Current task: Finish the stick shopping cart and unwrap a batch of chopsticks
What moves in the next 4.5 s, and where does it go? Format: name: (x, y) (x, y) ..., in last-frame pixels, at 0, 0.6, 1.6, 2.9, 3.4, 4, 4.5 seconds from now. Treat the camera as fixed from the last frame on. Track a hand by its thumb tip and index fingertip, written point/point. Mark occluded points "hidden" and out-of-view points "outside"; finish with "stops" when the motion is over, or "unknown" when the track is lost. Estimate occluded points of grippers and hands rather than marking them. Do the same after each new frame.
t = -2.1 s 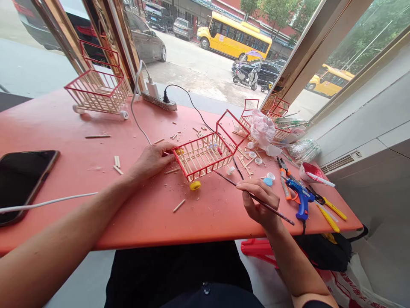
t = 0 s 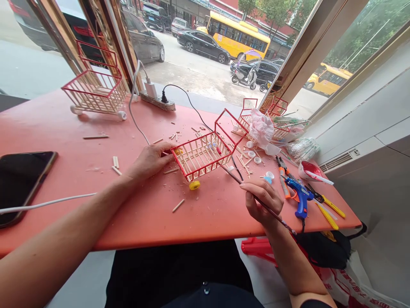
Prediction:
thin dark paintbrush: (258, 199) (256, 198) (262, 197) (263, 190) (259, 193) (256, 196) (255, 197)
right hand: (248, 187)/(239, 188) (247, 188)/(237, 187) (251, 186)/(243, 185) (251, 183)/(246, 183) (249, 185)/(240, 186) (246, 186)/(237, 186) (245, 187)/(236, 185)

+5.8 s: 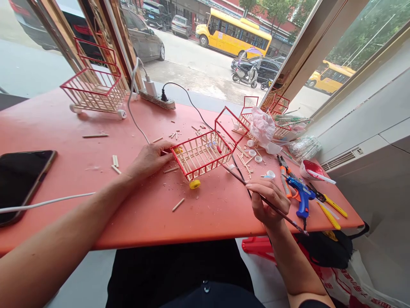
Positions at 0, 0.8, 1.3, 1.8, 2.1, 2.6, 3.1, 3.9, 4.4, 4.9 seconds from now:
thin dark paintbrush: (264, 199) (259, 192) (262, 198) (258, 192) (261, 190) (273, 190) (270, 190) (267, 204) (265, 203) (271, 194)
right hand: (254, 188)/(245, 188) (250, 183)/(241, 184) (251, 187)/(244, 185) (248, 183)/(240, 181) (251, 182)/(243, 181) (260, 182)/(253, 180) (256, 183)/(249, 181) (254, 192)/(247, 189) (253, 191)/(245, 188) (256, 186)/(251, 181)

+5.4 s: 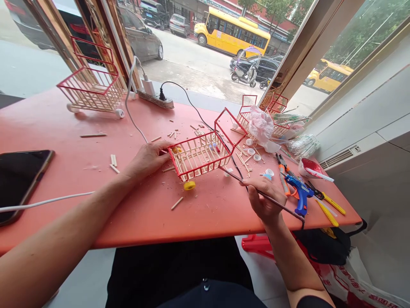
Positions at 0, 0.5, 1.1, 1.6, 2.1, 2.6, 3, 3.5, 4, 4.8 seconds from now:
thin dark paintbrush: (261, 193) (271, 196) (272, 187) (269, 186) (273, 190) (274, 190) (268, 191) (271, 194) (268, 192) (273, 198)
right hand: (249, 184)/(242, 184) (257, 188)/(251, 183) (258, 179)/(251, 179) (256, 179)/(248, 179) (259, 182)/(253, 179) (260, 181)/(253, 179) (256, 182)/(247, 183) (258, 183)/(252, 185) (256, 183)/(250, 184) (260, 185)/(253, 184)

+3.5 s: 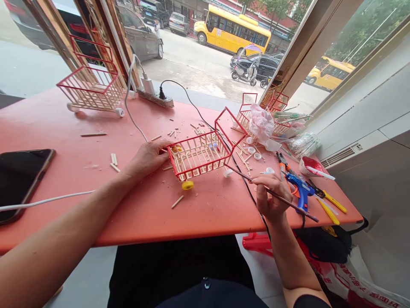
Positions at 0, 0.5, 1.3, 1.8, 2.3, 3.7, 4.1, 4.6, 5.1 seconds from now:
thin dark paintbrush: (272, 192) (268, 190) (273, 196) (270, 189) (274, 194) (277, 190) (280, 190) (275, 185) (275, 189)
right hand: (259, 181)/(252, 183) (256, 181)/(250, 183) (260, 183)/(253, 182) (257, 180)/(252, 181) (260, 182)/(256, 183) (263, 180)/(258, 181) (269, 179)/(263, 180) (264, 176)/(257, 175) (261, 180)/(255, 181)

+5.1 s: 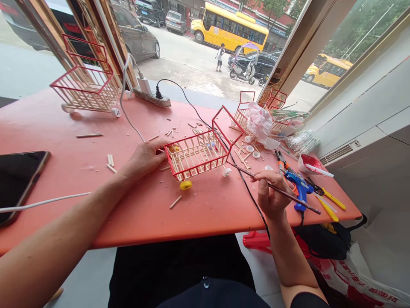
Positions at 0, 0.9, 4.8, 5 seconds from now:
red-trimmed stick shopping cart with yellow wheels: (198, 153) (198, 153) (185, 164) (186, 164)
thin dark paintbrush: (274, 187) (272, 186) (264, 174) (265, 173)
left hand: (172, 152)/(179, 149) (172, 152)/(179, 150) (169, 155)/(171, 153) (158, 143)/(161, 138)
right hand: (260, 178)/(254, 180) (260, 177)/(253, 178) (262, 168)/(252, 174) (262, 167)/(253, 173)

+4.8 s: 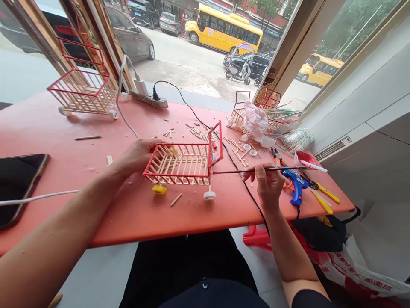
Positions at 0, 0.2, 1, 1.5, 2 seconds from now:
left hand: (168, 155)/(170, 153) (156, 143)/(159, 138) (176, 162)/(185, 171) (180, 159)/(174, 167) (184, 157)/(177, 163)

